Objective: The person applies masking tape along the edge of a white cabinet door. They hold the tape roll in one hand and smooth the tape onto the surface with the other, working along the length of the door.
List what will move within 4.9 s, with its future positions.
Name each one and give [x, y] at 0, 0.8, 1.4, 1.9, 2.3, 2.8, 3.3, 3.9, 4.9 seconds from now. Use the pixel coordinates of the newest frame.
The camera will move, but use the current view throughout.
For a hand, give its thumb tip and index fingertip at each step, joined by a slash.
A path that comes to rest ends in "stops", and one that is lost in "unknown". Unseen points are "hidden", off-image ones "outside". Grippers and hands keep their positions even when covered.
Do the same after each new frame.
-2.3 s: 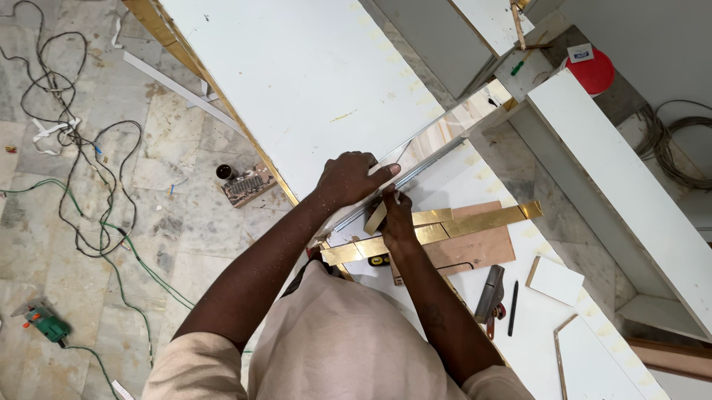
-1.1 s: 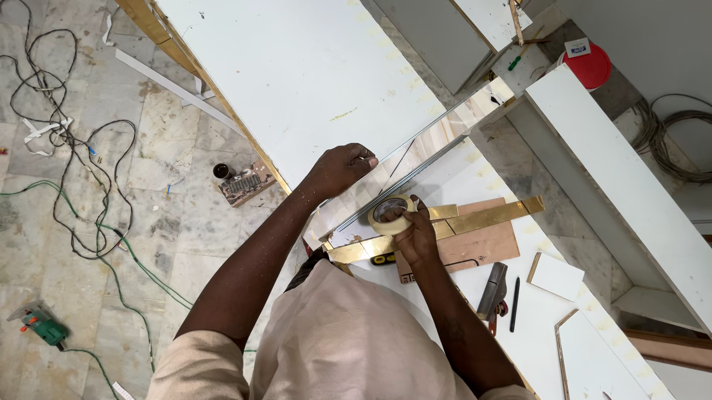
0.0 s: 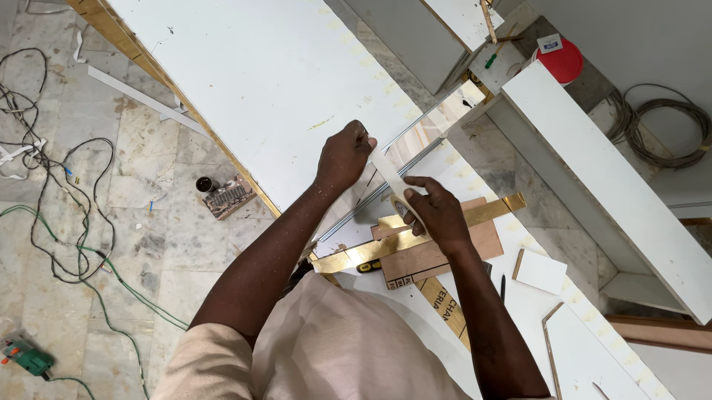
roll of masking tape: [409, 207] [401, 216] [401, 217] [402, 218] [399, 219] [395, 217] [396, 218] [400, 218] [385, 218]
white cabinet panel with marbled edge and metal slides: [392, 162] [392, 162] [392, 162] [392, 162] [392, 162] [392, 162] [391, 179] [386, 178] [399, 171]
left hand: [375, 142]/[362, 147] [368, 143]/[359, 151] [365, 143]/[355, 151] [365, 144]/[356, 150] [367, 149]/[357, 156] [374, 165]/[363, 171] [373, 167]/[362, 160] [388, 195]/[373, 175] [405, 155]/[370, 133]
right hand: [406, 193]/[404, 184] [401, 194]/[394, 196] [401, 193]/[393, 193] [400, 193]/[393, 194] [397, 194]/[391, 196] [390, 192]/[386, 197] [387, 195]/[384, 199] [389, 192]/[384, 196] [393, 186]/[388, 194]

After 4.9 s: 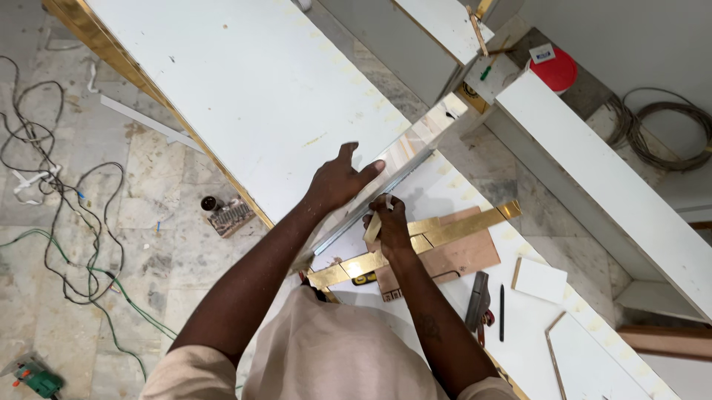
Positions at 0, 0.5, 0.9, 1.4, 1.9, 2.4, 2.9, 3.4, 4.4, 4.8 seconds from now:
roll of masking tape: [374, 227] [370, 221] [379, 220] [424, 225] [413, 217] [414, 202] [406, 200] [403, 199] [399, 202] [398, 207]
left hand: [383, 164]/[353, 145] [359, 158]/[357, 173] [360, 160]/[355, 176] [352, 163]/[346, 185] [399, 200]/[388, 184] [390, 160]/[379, 168] [372, 144]/[365, 150] [371, 141]/[364, 147] [369, 145]/[361, 150] [381, 161]/[368, 166]
right hand: [380, 195]/[376, 203] [378, 193]/[385, 194] [384, 190]/[394, 188] [418, 213]/[433, 199] [409, 215]/[411, 191] [405, 187]/[422, 166] [396, 183]/[400, 179] [398, 182]/[400, 178] [394, 181]/[395, 181] [389, 182]/[393, 185]

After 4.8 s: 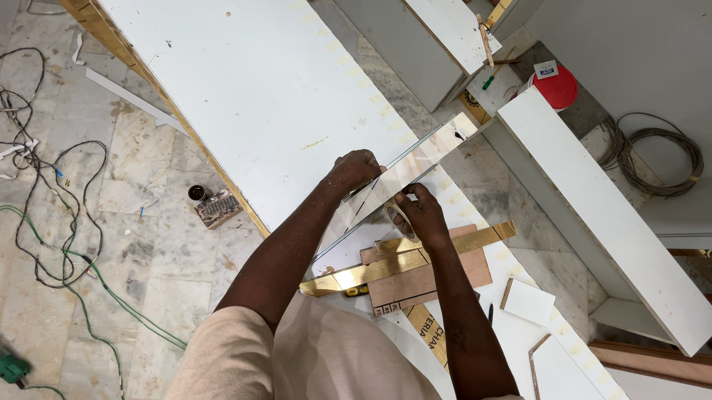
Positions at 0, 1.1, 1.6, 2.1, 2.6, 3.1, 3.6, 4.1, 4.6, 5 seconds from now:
roll of masking tape: [403, 219] [402, 217] [400, 216] [403, 220] [394, 232] [384, 226] [381, 226] [383, 238] [385, 251] [387, 267]
left hand: [388, 171]/[374, 174] [389, 169]/[373, 167] [410, 182]/[381, 174] [401, 201]/[386, 157] [393, 189]/[392, 158] [411, 165]/[384, 149] [396, 175]/[389, 173] [358, 181]/[365, 164] [354, 194]/[360, 179] [339, 224]/[321, 238]
right hand: [396, 194]/[398, 195] [399, 191]/[404, 193] [400, 189]/[402, 190] [402, 194]/[397, 194] [399, 199]/[390, 202] [411, 204]/[406, 206] [412, 199]/[398, 193] [361, 230]/[369, 228] [357, 229]/[375, 224] [366, 286]/[410, 256]

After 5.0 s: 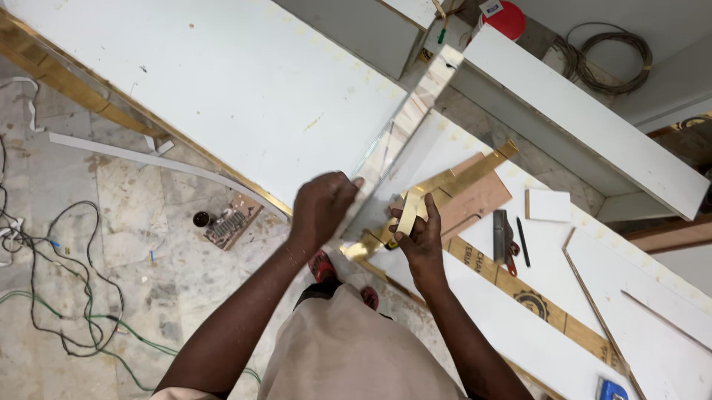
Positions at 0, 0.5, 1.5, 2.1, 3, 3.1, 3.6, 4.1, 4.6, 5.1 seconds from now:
roll of masking tape: [411, 212] [428, 245] [452, 166] [447, 168] [444, 169] [443, 169] [441, 169] [439, 169] [438, 169] [432, 167]
left hand: [357, 184]/[342, 203] [433, 246]/[433, 226] [397, 103]/[389, 106] [398, 117]/[389, 118] [396, 116]/[389, 117] [396, 117]/[390, 118] [393, 116]/[386, 117] [393, 116]/[386, 116] [394, 117]/[389, 119] [394, 127]/[386, 127]
right hand: [397, 235]/[428, 196] [421, 268]/[450, 218] [443, 150]/[438, 141] [438, 146]/[436, 153] [433, 148]/[431, 155] [433, 148]/[431, 155] [433, 147]/[431, 153] [432, 147]/[430, 154] [431, 148]/[428, 153] [424, 148]/[420, 154]

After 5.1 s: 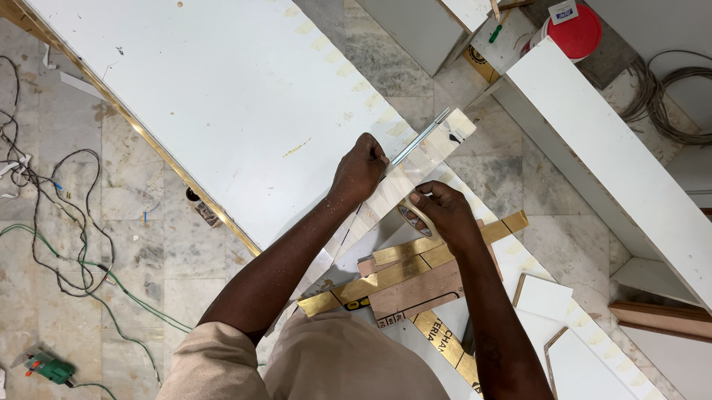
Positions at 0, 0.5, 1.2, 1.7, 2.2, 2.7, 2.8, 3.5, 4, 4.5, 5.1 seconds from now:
roll of masking tape: [417, 217] [413, 217] [413, 215] [414, 214] [419, 215] [408, 220] [402, 220] [380, 218] [380, 219] [387, 226] [347, 237]
white cabinet panel with marbled edge and metal slides: [367, 218] [366, 218] [369, 212] [384, 208] [374, 212] [365, 212] [364, 214] [378, 205] [357, 210] [356, 201] [348, 180]
left hand: [386, 161]/[377, 158] [390, 172]/[387, 165] [392, 163]/[392, 151] [410, 183]/[394, 154] [406, 187]/[388, 142] [403, 184]/[389, 138] [397, 180]/[390, 136] [407, 154]/[382, 130] [374, 156]/[384, 151] [378, 167]/[385, 140] [334, 214]/[340, 166]
right hand: [412, 194]/[410, 197] [408, 194]/[414, 193] [406, 187]/[410, 187] [405, 183]/[407, 183] [406, 185]/[401, 192] [403, 186]/[396, 189] [402, 184]/[396, 189] [403, 179]/[402, 186] [411, 177]/[398, 175] [405, 189]/[410, 192] [325, 226]/[365, 221]

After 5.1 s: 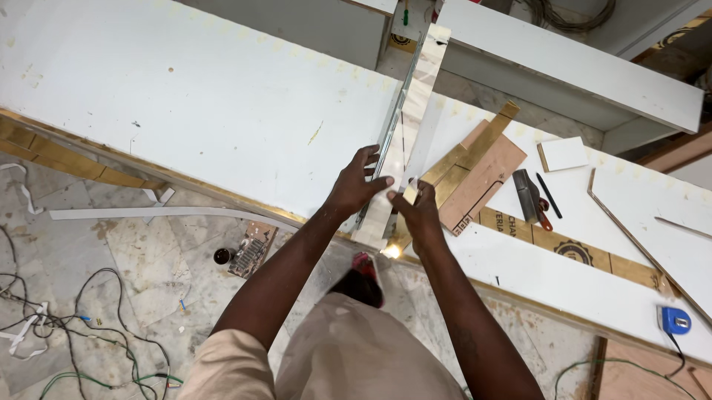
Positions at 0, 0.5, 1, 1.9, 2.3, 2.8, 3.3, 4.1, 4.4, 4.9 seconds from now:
roll of masking tape: [408, 197] [408, 215] [414, 239] [417, 254] [418, 251] [416, 254] [414, 250] [412, 248] [414, 243] [409, 249]
white cabinet panel with marbled edge and metal slides: [403, 139] [394, 159] [400, 168] [402, 181] stops
left hand: [393, 180]/[374, 147] [348, 198]/[367, 188] [361, 230]/[374, 209] [382, 193]/[392, 172] [389, 204]/[398, 173] [381, 204]/[392, 176] [387, 179]/[397, 167] [409, 154]/[419, 139] [406, 153]/[417, 136] [410, 136]/[424, 119]
right hand: [390, 193]/[412, 181] [385, 216]/[416, 204] [391, 235]/[421, 230] [394, 245]/[428, 246] [394, 244]/[429, 245] [392, 244]/[426, 247] [393, 240]/[424, 243] [392, 239]/[420, 240] [394, 237]/[423, 239] [390, 241]/[419, 243]

